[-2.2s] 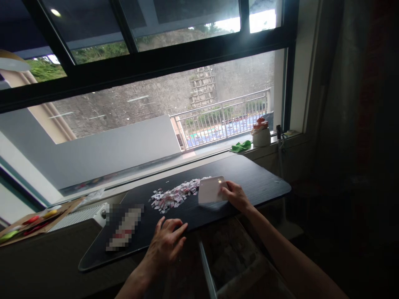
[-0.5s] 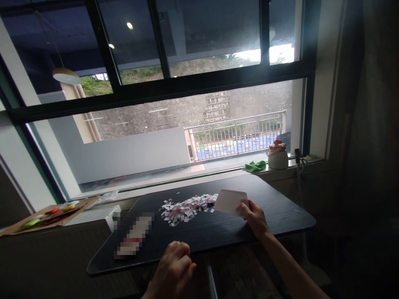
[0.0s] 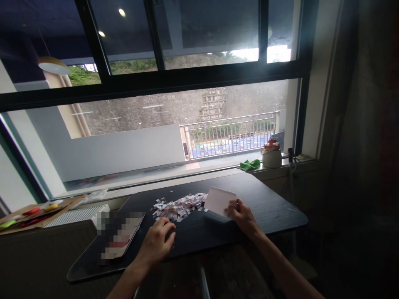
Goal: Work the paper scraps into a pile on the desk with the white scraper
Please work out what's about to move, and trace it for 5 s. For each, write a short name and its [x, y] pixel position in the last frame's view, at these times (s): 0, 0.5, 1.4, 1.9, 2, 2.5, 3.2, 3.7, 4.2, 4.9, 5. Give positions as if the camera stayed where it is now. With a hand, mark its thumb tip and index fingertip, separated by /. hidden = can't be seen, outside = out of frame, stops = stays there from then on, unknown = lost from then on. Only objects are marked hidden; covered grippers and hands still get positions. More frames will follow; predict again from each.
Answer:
white plastic scraper: [220, 201] [221, 203] [218, 217] [219, 218] [219, 219] [219, 221] [215, 201] [209, 208] [209, 213] [210, 217] [214, 219]
right hand: [229, 205]/[229, 204] [233, 205]/[229, 202] [231, 208]/[227, 211] [232, 206]/[227, 208] [232, 206]/[226, 209] [231, 206]/[226, 210] [225, 205]/[224, 197] [223, 210]/[219, 201] [223, 212]/[218, 205] [225, 211]/[218, 204] [228, 209]/[221, 204]

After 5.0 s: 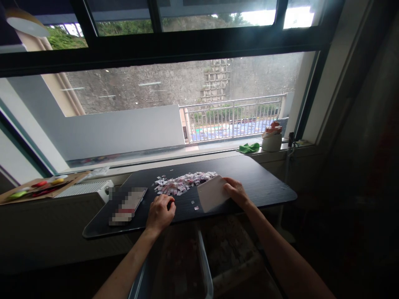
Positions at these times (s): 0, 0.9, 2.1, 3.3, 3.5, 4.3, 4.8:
white plastic scraper: [212, 194] [208, 193] [207, 186] [198, 180] [199, 183] [200, 184] [197, 192]
right hand: [225, 186]/[218, 181] [221, 187]/[215, 181] [219, 190]/[216, 183] [208, 182]/[208, 178] [209, 183]/[208, 178] [211, 184]/[209, 179] [210, 188]/[206, 185]

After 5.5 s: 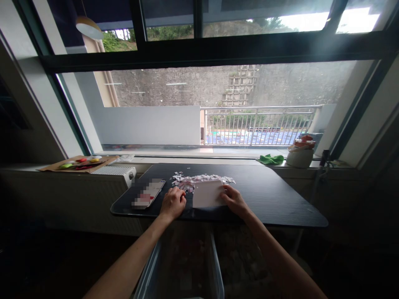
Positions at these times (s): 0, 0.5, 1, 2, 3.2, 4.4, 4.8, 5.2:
white plastic scraper: [208, 194] [208, 199] [213, 183] [226, 185] [240, 192] [244, 201] [226, 199] [224, 202]
right hand: [221, 194]/[217, 189] [221, 196]/[216, 191] [222, 185]/[220, 180] [242, 186]/[238, 180] [255, 192]/[249, 186] [261, 198]/[254, 194] [243, 196]/[237, 191] [240, 199]/[235, 194]

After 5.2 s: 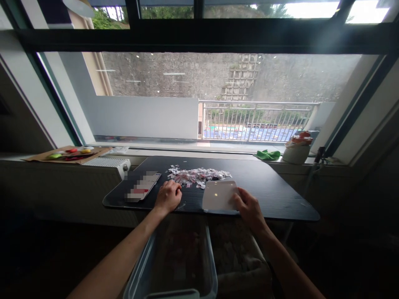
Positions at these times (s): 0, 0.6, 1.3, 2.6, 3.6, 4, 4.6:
white plastic scraper: [219, 195] [226, 196] [238, 188] [231, 192] [226, 182] [226, 186] [235, 180]
right hand: [236, 193]/[231, 188] [240, 195]/[236, 190] [254, 185]/[249, 182] [247, 189]/[241, 184] [241, 182]/[237, 178] [242, 184]/[237, 179] [248, 183]/[244, 179]

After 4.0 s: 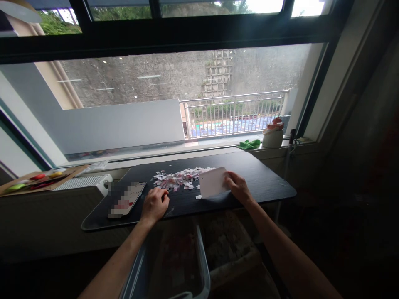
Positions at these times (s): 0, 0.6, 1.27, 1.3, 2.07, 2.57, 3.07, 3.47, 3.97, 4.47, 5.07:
white plastic scraper: [213, 182] [221, 175] [217, 176] [216, 176] [212, 179] [215, 181] [217, 181] [215, 187] stops

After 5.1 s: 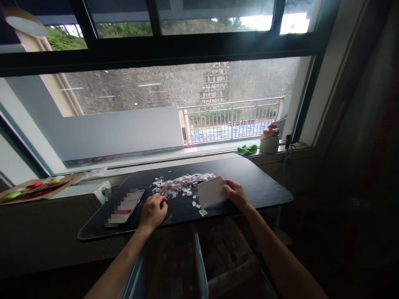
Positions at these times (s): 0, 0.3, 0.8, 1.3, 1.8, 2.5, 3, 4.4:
white plastic scraper: [212, 192] [212, 192] [213, 190] [216, 191] [218, 199] [228, 201] [220, 191] [209, 188]
left hand: [164, 202]/[166, 203] [164, 202]/[167, 202] [164, 202]/[166, 202] [166, 204]/[168, 203] [166, 204]/[169, 202] [166, 205]/[168, 203] [166, 204]/[168, 203] [191, 207]/[191, 209]
right hand: [224, 186]/[219, 183] [224, 186]/[219, 183] [226, 185]/[221, 183] [226, 186]/[223, 184] [226, 189]/[226, 189] [236, 189]/[236, 189] [230, 184]/[229, 182] [221, 184]/[218, 183]

